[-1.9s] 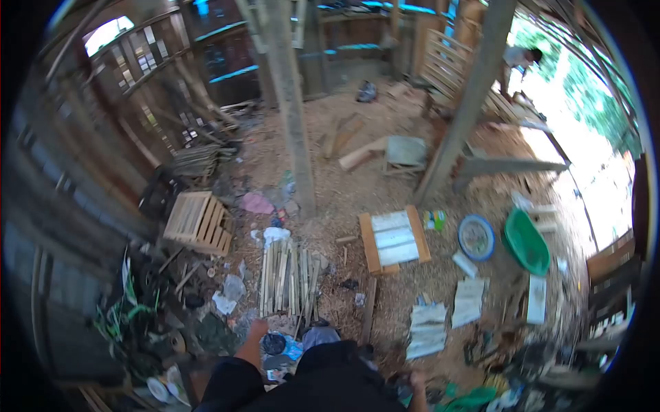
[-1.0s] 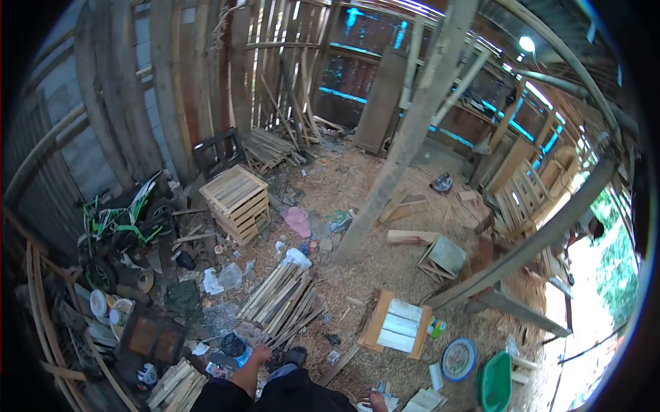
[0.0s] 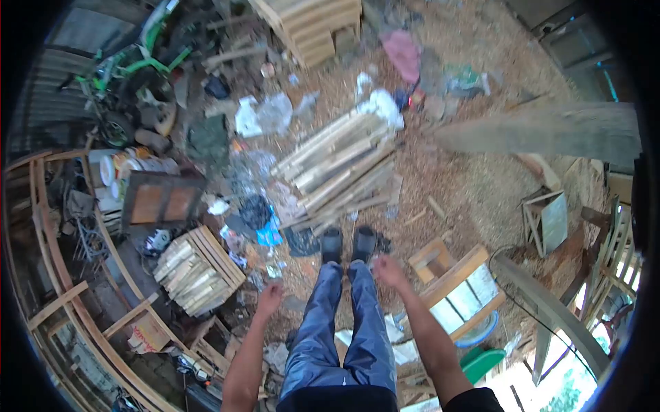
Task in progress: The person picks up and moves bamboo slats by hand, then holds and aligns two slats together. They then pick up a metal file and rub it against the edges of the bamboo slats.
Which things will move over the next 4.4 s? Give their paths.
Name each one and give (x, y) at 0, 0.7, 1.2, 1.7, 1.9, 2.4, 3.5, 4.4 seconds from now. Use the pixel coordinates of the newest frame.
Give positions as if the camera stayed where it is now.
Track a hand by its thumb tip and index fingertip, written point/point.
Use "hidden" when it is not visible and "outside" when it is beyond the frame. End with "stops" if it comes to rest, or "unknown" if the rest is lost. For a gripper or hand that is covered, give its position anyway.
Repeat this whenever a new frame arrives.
weathered brown bamboo slat: hidden (349, 209) (344, 217) (343, 222) (359, 223) (423, 199) (526, 96) outside
pale grey bamboo slat: hidden (340, 182) (336, 182) (340, 181) (330, 199) (275, 205) (247, 51) outside
left hand: (280, 288)/(281, 287) (325, 212)/(326, 206) (320, 206)/(318, 198) (316, 209)/(313, 200) (307, 224)/(302, 217) (255, 289)/(250, 271) (212, 150)/(230, 158) outside
right hand: (376, 262)/(375, 265) (372, 202)/(371, 196) (368, 220)/(370, 212) (369, 230)/(369, 223) (384, 239)/(387, 229) (423, 274)/(422, 270) (517, 161)/(512, 163) outside

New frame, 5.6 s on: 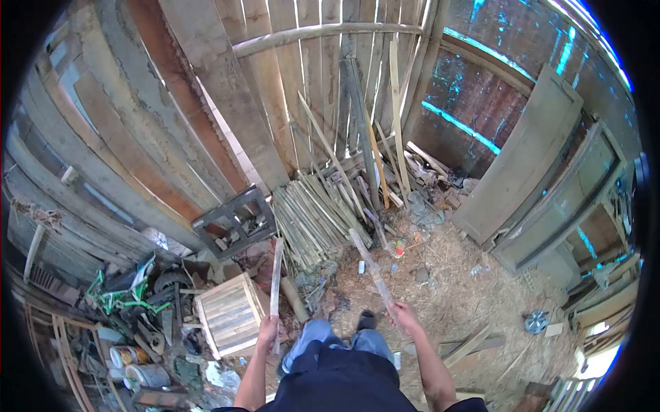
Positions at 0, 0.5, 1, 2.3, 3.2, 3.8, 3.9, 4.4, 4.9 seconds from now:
weathered brown bamboo slat: (375, 278) (386, 239) (343, 195) (314, 213) (313, 212) (313, 212) (313, 212) (313, 212) hidden
pale grey bamboo slat: (276, 291) (303, 249) (288, 216) (298, 224) (311, 216) (309, 216) (308, 216) (307, 213) hidden
left hand: (276, 316)/(277, 320) (304, 276)/(305, 280) (305, 246)/(303, 252) (317, 241)/(315, 244) (323, 230)/(321, 232) (327, 237)/(325, 238) (325, 238)/(323, 237) (339, 299)/(340, 303) (345, 318)/(347, 317)
right hand: (391, 308)/(387, 310) (403, 257)/(401, 261) (357, 211)/(360, 212) (332, 237)/(332, 234) (336, 241)/(336, 242) (332, 239)/(333, 239) (332, 239)/(332, 238) (397, 262)/(399, 263) (369, 245)/(370, 247)

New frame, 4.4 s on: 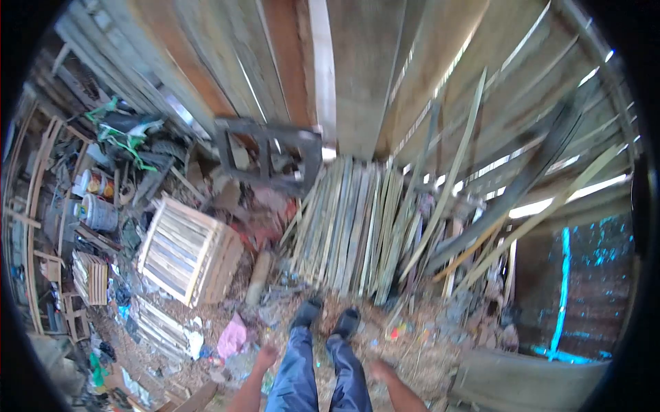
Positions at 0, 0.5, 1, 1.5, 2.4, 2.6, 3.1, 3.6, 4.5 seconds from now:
left hand: (277, 351)/(276, 353) (250, 392)/(254, 391) outside outside (123, 398)/(124, 395) (146, 404)/(149, 403) (137, 396)/(138, 394) (125, 355)/(129, 354) (165, 326)/(166, 327)
right hand: (370, 370)/(372, 369) (352, 373)/(351, 373) (271, 395)/(270, 391) (255, 405)/(257, 408) (127, 320)/(131, 321) (128, 327)/(133, 328) (133, 319)/(138, 320) (121, 325)/(123, 325) (163, 320)/(165, 315)

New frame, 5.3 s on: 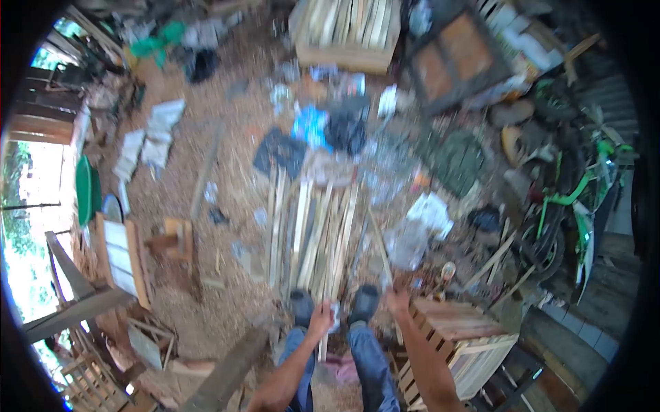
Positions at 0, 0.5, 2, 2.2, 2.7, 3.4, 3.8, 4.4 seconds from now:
yellowish bamboo slat: (384, 263) (509, 321) outside outside outside outside outside outside
long pale bamboo slat: (330, 278) (454, 289) outside outside outside outside outside outside
left hand: (327, 300)/(335, 305) (372, 394)/(361, 354) outside outside outside outside outside outside
right hand: (389, 286)/(389, 288) (483, 374)/(481, 358) outside outside outside outside outside outside

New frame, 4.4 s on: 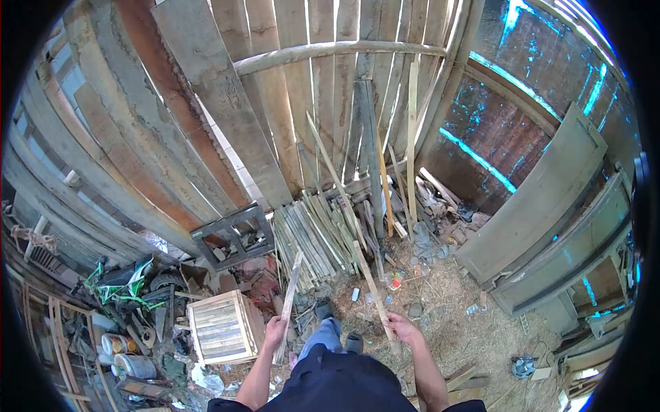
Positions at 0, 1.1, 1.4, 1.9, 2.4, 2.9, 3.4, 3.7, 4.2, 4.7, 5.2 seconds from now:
yellowish bamboo slat: (373, 291) (291, 248) (288, 251) (281, 255) hidden hidden hidden hidden hidden hidden hidden
long pale bamboo slat: (288, 304) (277, 272) (280, 275) (281, 276) (282, 266) (287, 249) (285, 251) (285, 251) (284, 249) hidden hidden
left hand: (284, 320)/(284, 319) (287, 287)/(284, 290) (288, 287)/(285, 289) (288, 287)/(286, 289) (287, 280)/(287, 280) (290, 262)/(289, 262) (291, 266)/(287, 263) (291, 266)/(288, 263) (293, 276)/(293, 273) (307, 314)/(310, 318) (309, 353)/(312, 352)
right hand: (383, 323)/(380, 317) (300, 262)/(301, 259) (295, 264)/(296, 260) (297, 268)/(295, 265) (299, 286)/(296, 285) (296, 277)/(296, 275) (297, 275)/(298, 269) (297, 274)/(298, 268) (301, 276)/(298, 270) (350, 292)/(352, 292) (335, 263)/(334, 265)

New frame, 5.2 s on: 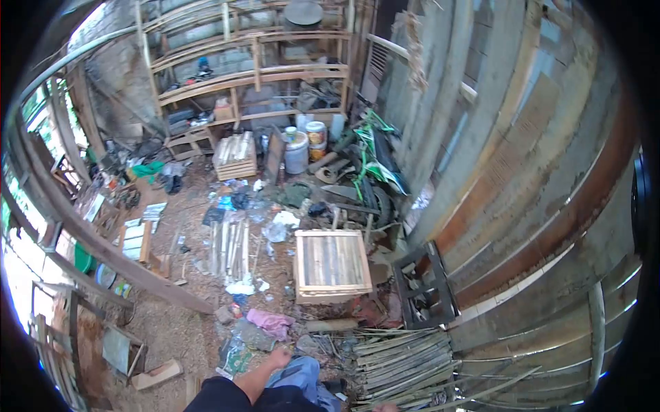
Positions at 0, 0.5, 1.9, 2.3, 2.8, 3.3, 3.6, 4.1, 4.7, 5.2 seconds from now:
thin light bamboo slat: hidden hidden hidden hidden (226, 232) (231, 250) (231, 246) (232, 239) (224, 227) (230, 173)
cream bamboo slat: hidden hidden hidden hidden (235, 231) (241, 246) (238, 240) (240, 235) (248, 202) (272, 178)
left hand: (289, 356)/(289, 357) (227, 355)/(230, 356) (185, 280)/(187, 281) (193, 282)/(195, 284) (223, 251)/(224, 254) (236, 268)/(233, 265) (235, 267)/(234, 266) (235, 268)/(234, 266) (219, 253)/(219, 256) (218, 197)/(218, 199)
right hand: (379, 401)/(377, 399) (346, 398)/(344, 397) (276, 257)/(276, 259) (252, 244)/(254, 244) (250, 252)/(251, 253) (245, 264)/(249, 262) (243, 262)/(244, 262) (244, 260)/(248, 259) (256, 227)/(261, 228) (269, 200)/(266, 201)

